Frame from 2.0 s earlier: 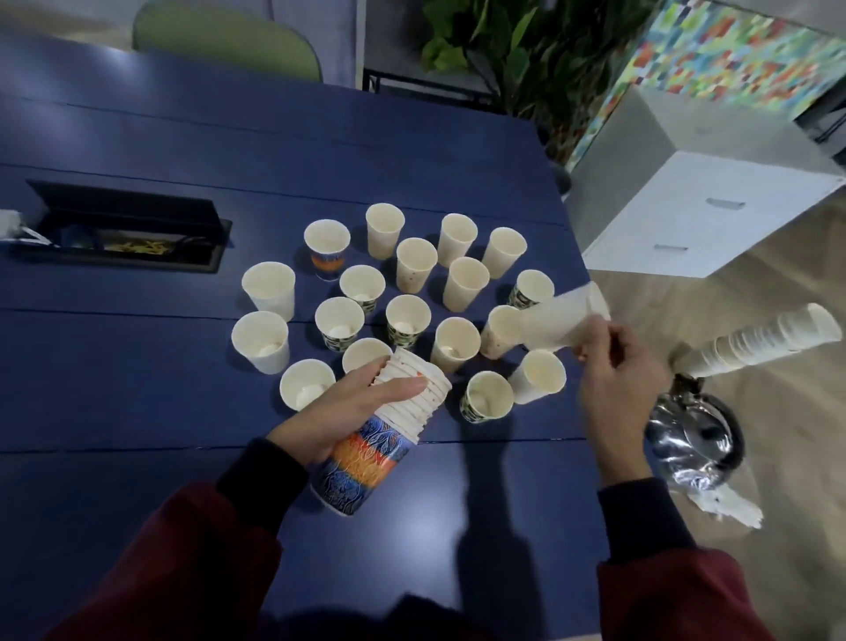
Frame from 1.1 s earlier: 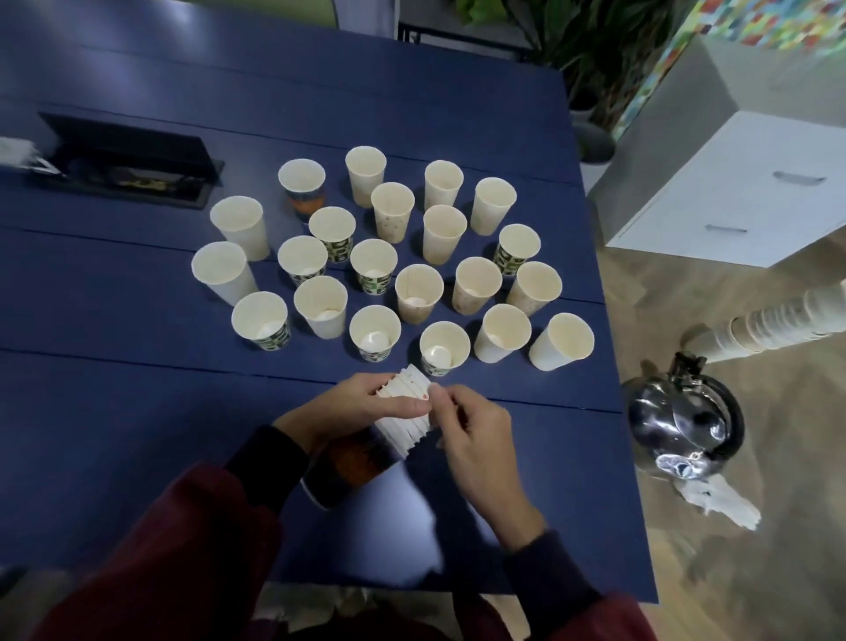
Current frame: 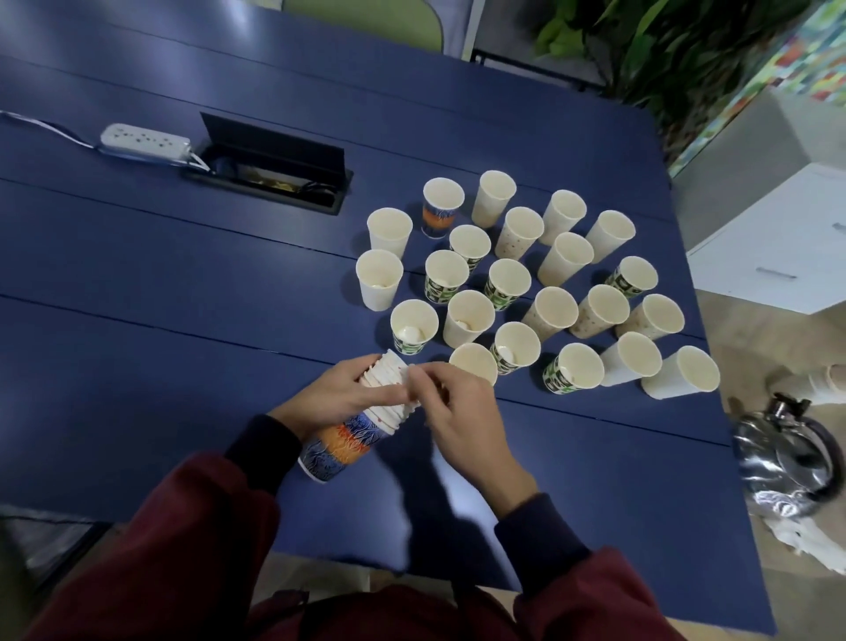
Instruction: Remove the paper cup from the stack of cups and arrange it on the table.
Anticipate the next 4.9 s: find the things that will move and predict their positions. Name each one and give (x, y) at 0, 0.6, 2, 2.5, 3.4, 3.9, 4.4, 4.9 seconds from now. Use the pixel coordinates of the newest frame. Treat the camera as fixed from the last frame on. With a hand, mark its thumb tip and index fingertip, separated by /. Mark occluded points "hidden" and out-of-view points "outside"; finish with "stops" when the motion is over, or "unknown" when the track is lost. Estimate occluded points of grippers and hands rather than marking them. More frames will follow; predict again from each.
blue and orange paper cup stack: (354, 423) (274, 399) (275, 286) (275, 286) (275, 286) (271, 275) (286, 230) (298, 227)
dotted paper cup: hidden (338, 323) (379, 377) (329, 342) (341, 334) stops
dotted paper cup: hidden hidden hidden (427, 317) (400, 373) stops
left hand: (417, 394)/(413, 381) (338, 349)/(338, 339) (385, 408)/(369, 371) (359, 365)/(317, 324) (283, 341)/(250, 323) (293, 302)/(276, 275) (314, 228)/(297, 203) (320, 210)/(308, 205)
right hand: (414, 369)/(407, 389) (362, 296)/(367, 327) (386, 355)/(386, 370) (446, 302)/(445, 317) (387, 351)/(384, 348) (272, 294)/(274, 274) (296, 193)/(307, 212) (354, 133)/(359, 158)

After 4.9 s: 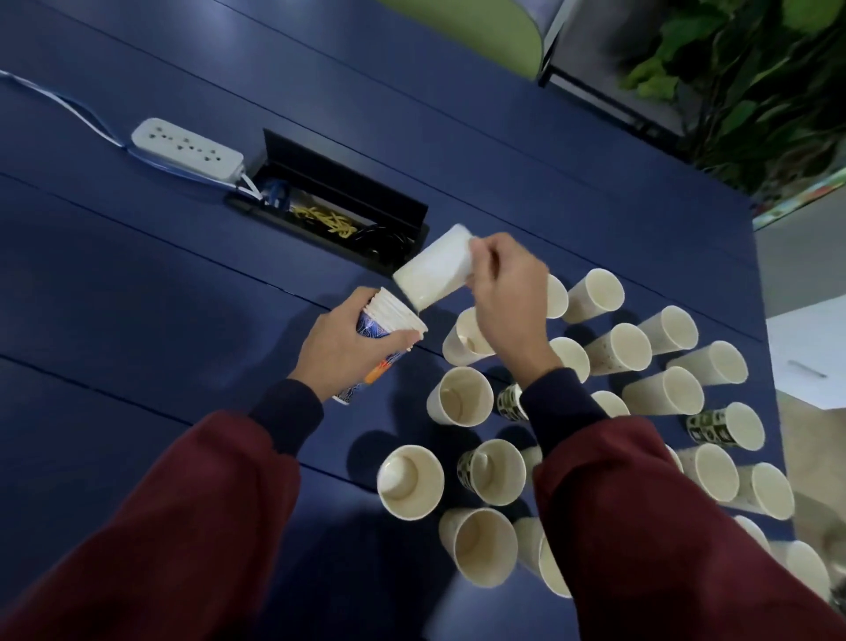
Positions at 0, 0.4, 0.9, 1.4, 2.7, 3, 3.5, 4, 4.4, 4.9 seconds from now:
blue and orange paper cup stack: (379, 341) (365, 357) (349, 378) (331, 400) (316, 443) (288, 457) (239, 367) (230, 380) stops
white paper cup: (435, 268) (470, 267) stops
white paper cup: hidden hidden hidden hidden hidden (359, 373) (362, 390) (360, 405) (359, 419) (353, 401)
left hand: (416, 333)/(392, 308) (400, 340)/(374, 320) (391, 383)/(377, 343) (372, 391)/(366, 361) (368, 431)/(350, 409) (345, 443)/(322, 415) (297, 360)/(213, 313) (357, 433)/(337, 398) (361, 434)/(341, 402) (348, 425)/(333, 394)
right hand: (478, 241)/(473, 268) (479, 264)/(479, 290) (381, 346)/(385, 365) (359, 362)/(363, 380) (352, 378)/(363, 400) (402, 325)/(401, 350) (409, 356)/(401, 371) (377, 389)/(372, 404) (370, 432)/(368, 430) (393, 378)/(407, 392)

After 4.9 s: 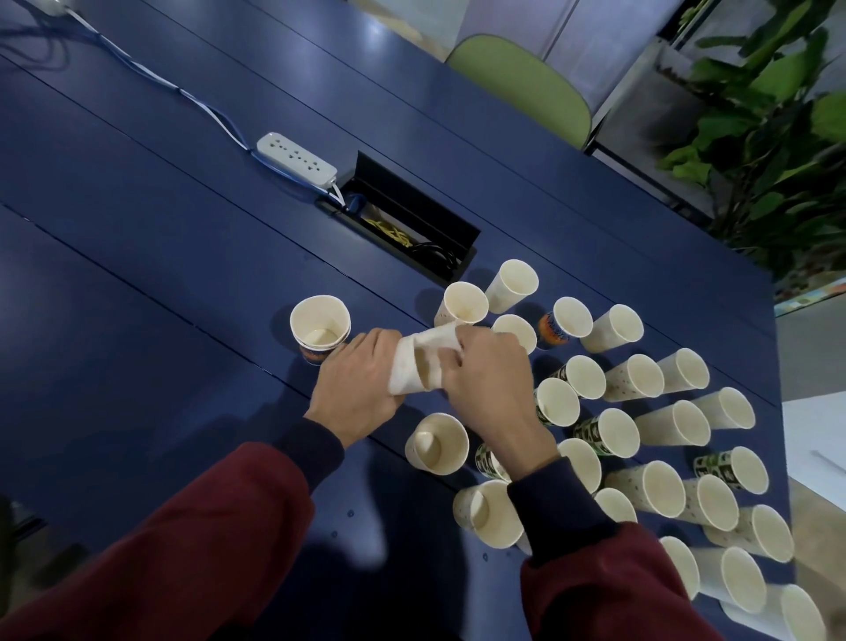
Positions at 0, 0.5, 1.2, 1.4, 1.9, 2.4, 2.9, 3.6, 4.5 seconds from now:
blue and orange paper cup stack: (320, 328) (320, 328) (320, 328) (320, 328) (424, 351) (618, 548) (670, 636) hidden hidden
white paper cup: (406, 366) (388, 364) (372, 372) stops
white paper cup: (439, 349) (454, 336) (430, 351) stops
left hand: (397, 387)/(392, 356) (405, 390)/(382, 343) (309, 393)/(269, 360) (337, 359)/(278, 309) (443, 388)/(409, 327) (629, 597)/(622, 509) outside/(691, 621) outside/(747, 623) outside
right hand: (450, 341)/(459, 355) (460, 343)/(465, 366) (436, 363)/(436, 348) (423, 360)/(425, 353) (445, 377)/(460, 342) (659, 593)/(638, 611) outside outside outside

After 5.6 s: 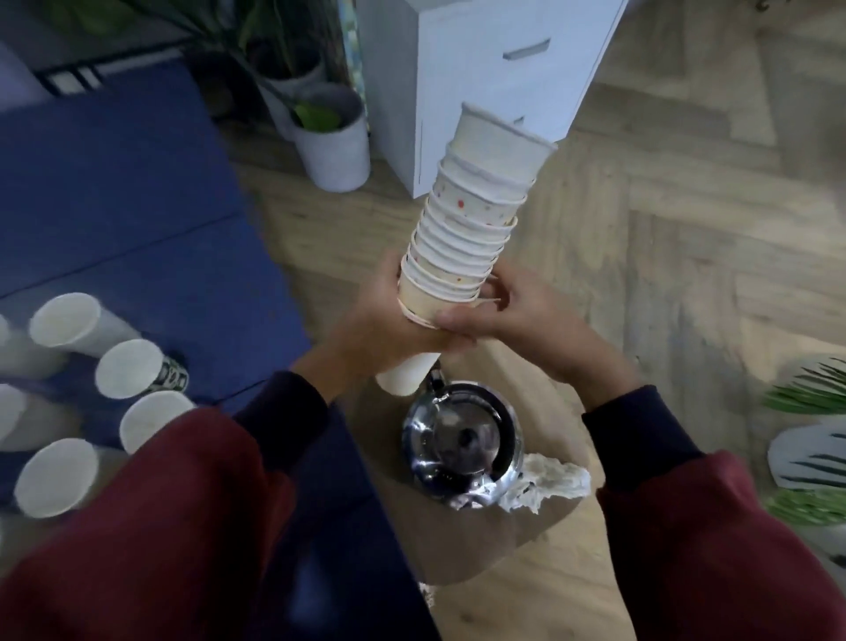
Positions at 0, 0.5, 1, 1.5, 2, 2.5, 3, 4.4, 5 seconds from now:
stack of white paper cups: (456, 251) outside outside outside outside outside stops
left hand: (464, 351)/(435, 274) outside unknown
right hand: (442, 324)/(440, 270) outside unknown

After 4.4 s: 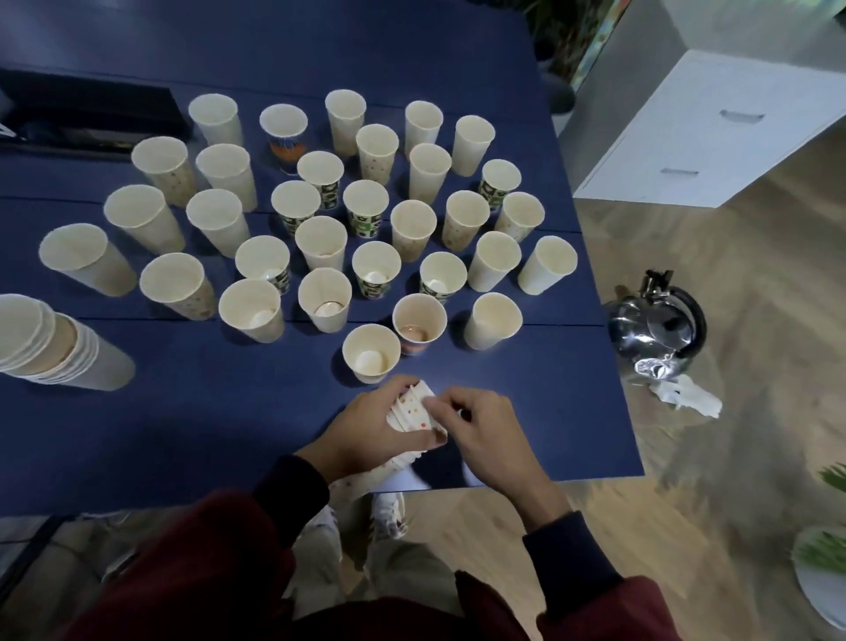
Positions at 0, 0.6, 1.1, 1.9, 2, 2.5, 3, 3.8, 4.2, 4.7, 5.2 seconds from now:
dotted paper cup stack: (397, 430) (439, 433) (455, 417) (268, 460) (237, 457) (172, 434) (90, 454) (62, 436) (25, 442) (21, 463) outside
dotted paper cup: hidden hidden hidden (328, 323) (312, 334) (303, 352) stops
white paper cup: hidden hidden hidden hidden hidden hidden hidden hidden hidden (35, 383) (113, 327)
left hand: (443, 437)/(428, 395) (495, 419)/(461, 400) (508, 407)/(488, 377) (310, 436)/(290, 409) (282, 432)/(267, 406) (221, 404)/(205, 384) (155, 435)/(152, 404) (99, 395)/(100, 356) (77, 416)/(92, 389) (73, 413)/(69, 397) (28, 414)/(4, 414)
right hand: (427, 397)/(438, 428) (560, 327)/(554, 328) (495, 382)/(490, 399) (345, 340)/(339, 340) (311, 360)/(310, 359) (221, 378)/(233, 370) (125, 395)/(150, 419) (169, 372)/(188, 358) (27, 412)/(69, 400) (38, 352)/(64, 371) (91, 349)/(107, 352)

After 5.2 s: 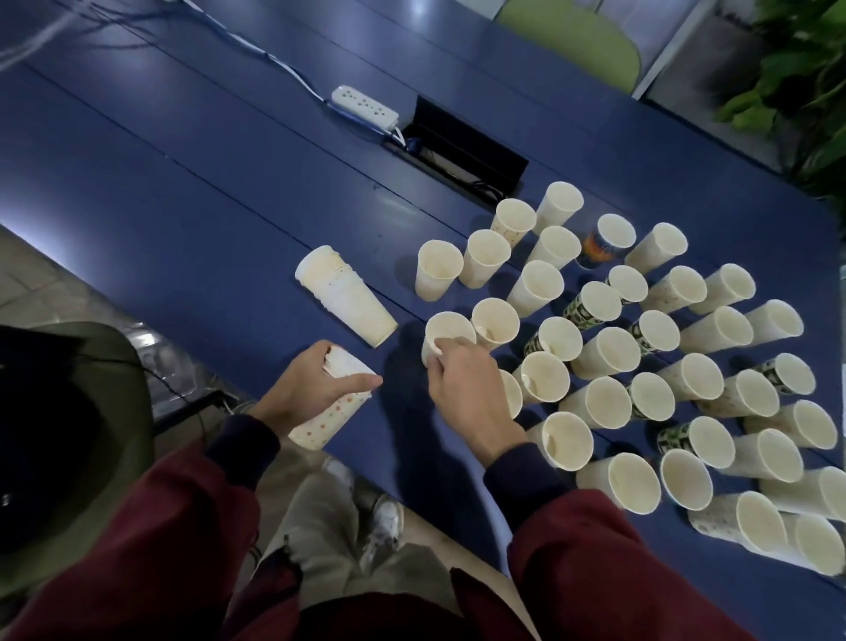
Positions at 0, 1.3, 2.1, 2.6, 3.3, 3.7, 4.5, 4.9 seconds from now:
stack of white paper cups: (344, 295) (370, 185) (374, 184) (374, 184) (374, 184) (374, 184) (374, 184) (370, 191)
dotted paper cup stack: (332, 398) (271, 266) (311, 295) (355, 207) (446, 115) (427, 156) (420, 171) (420, 171)
white paper cup: (447, 338) (441, 321) stops
white paper cup: hidden hidden hidden hidden (530, 136) (468, 201) (460, 207) (460, 207)
left hand: (380, 378)/(353, 361) (310, 258)/(297, 252) (352, 298)/(333, 276) (367, 240)/(370, 216) (464, 150)/(456, 104) (418, 179)/(432, 140) (347, 180)/(376, 159) (374, 215)/(379, 184)
right hand: (437, 352)/(438, 357) (348, 229)/(396, 212) (388, 330)/(381, 315) (359, 201)/(362, 227) (570, 92)/(552, 128) (459, 190)/(461, 213) (403, 164)/(424, 159) (376, 185)/(392, 181)

